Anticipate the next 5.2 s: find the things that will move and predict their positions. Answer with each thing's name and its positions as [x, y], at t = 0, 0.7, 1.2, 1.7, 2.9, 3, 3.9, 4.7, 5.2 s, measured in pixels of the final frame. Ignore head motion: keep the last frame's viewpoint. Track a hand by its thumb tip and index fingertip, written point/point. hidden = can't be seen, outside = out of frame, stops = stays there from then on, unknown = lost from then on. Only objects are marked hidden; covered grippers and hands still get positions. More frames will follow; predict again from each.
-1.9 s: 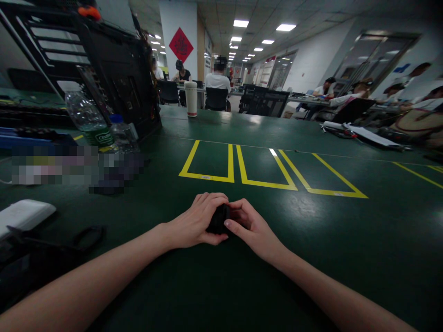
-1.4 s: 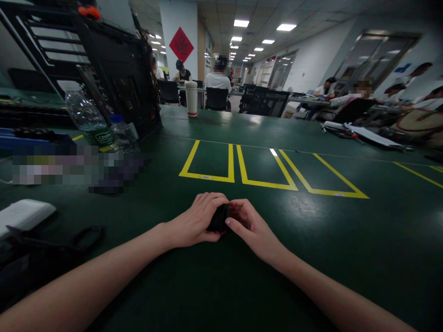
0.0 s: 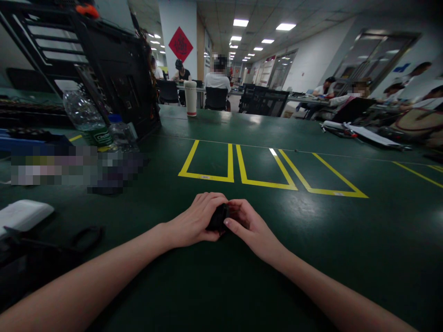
right hand: [227, 220]/[226, 207] [227, 223]/[225, 207] [228, 223]/[227, 215] [226, 230]/[226, 215] [227, 225]/[225, 210] [226, 230]/[226, 213] [227, 225]/[227, 211] [227, 226]/[225, 211] [228, 223]/[226, 207]

